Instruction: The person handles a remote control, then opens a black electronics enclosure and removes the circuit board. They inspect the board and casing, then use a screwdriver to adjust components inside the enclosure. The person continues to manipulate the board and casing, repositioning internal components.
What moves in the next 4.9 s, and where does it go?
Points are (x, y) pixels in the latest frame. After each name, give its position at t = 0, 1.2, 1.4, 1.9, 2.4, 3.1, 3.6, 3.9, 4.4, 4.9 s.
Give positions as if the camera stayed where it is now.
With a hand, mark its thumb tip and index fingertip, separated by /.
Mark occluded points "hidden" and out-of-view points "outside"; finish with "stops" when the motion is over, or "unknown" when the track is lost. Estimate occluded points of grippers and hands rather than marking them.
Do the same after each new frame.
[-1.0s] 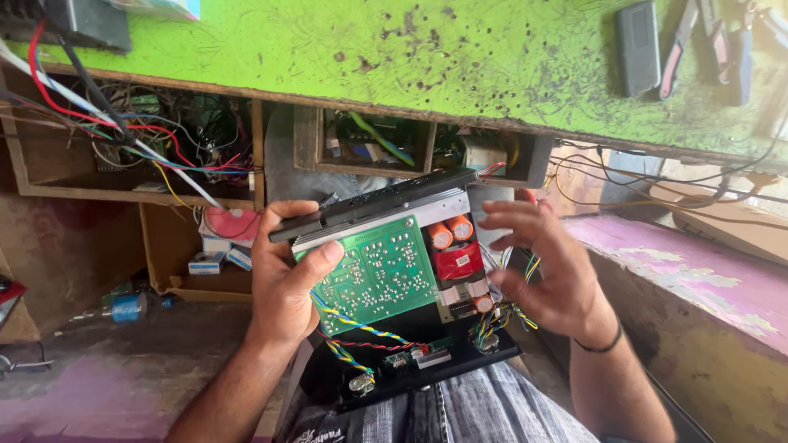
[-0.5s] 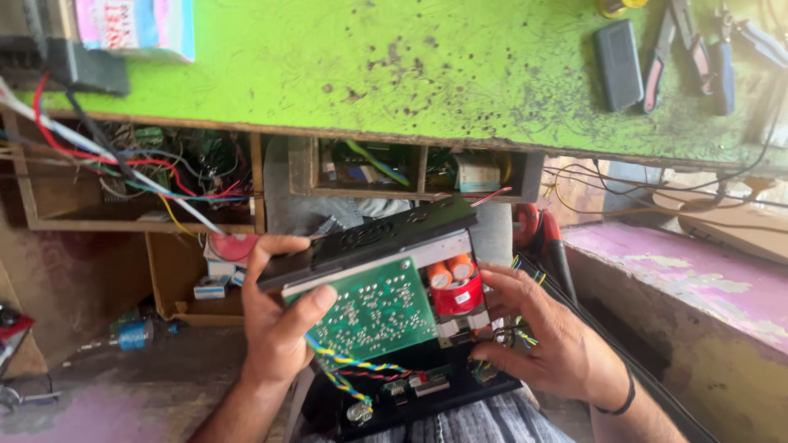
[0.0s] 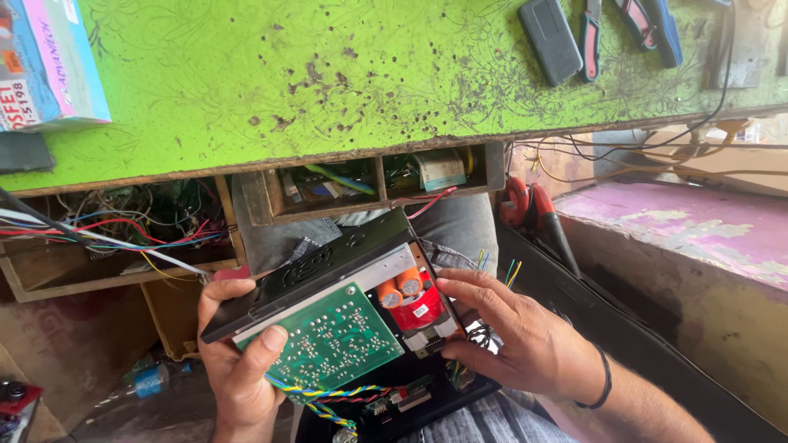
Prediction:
black electronics enclosure with green circuit board: (363, 338) (424, 308) (424, 311) (409, 319) (397, 313) (400, 320) (392, 314) (400, 315) (419, 313) (419, 324)
power board with red transformer and orange capacitors: (419, 313) (465, 323) (464, 322) (451, 297) (445, 293) (445, 298) (522, 276) (600, 59) (460, 38) (460, 38)
left hand: (276, 331)/(249, 283) (375, 308)/(342, 264) (375, 308)/(343, 265) (355, 288)/(324, 255) (342, 291)/(310, 256) (341, 294)/(309, 258) (332, 295)/(302, 259) (345, 293)/(314, 257) (375, 299)/(340, 257) (373, 302)/(341, 260)
right hand: (452, 354)/(443, 281) (453, 277)/(468, 139) (450, 280)/(447, 156) (507, 237)/(528, 189) (450, 266)/(470, 229) (468, 318)/(462, 266) (532, 290)/(577, 272) (622, 67)/(702, 26) (529, 59)/(543, 27) (422, 295)/(387, 215)

